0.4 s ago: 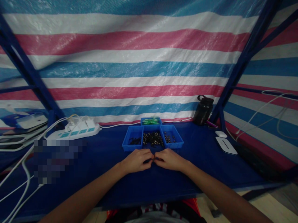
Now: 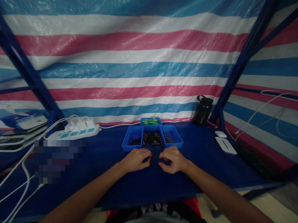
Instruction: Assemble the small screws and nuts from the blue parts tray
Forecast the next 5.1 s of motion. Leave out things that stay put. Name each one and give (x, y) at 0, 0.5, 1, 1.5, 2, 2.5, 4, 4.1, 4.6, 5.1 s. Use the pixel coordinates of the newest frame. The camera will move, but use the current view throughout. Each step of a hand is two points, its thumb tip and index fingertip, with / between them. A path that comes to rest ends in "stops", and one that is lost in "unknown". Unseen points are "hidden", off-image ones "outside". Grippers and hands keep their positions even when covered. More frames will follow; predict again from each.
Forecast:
right hand: (159, 163)/(159, 161) (156, 161)/(155, 159) (156, 158)/(154, 157) (154, 161)/(155, 160) (154, 160)/(155, 159) (155, 157)/(156, 158) (156, 158)/(157, 159) (155, 159)/(156, 160) (156, 158)/(156, 158) (157, 154)/(157, 155)

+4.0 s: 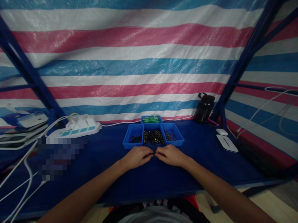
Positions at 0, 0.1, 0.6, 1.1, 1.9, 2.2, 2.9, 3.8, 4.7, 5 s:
small metal nut: (155, 154) (155, 154) (155, 153) (156, 151) (158, 144) (158, 144) (158, 145) (158, 145) (155, 153) hidden

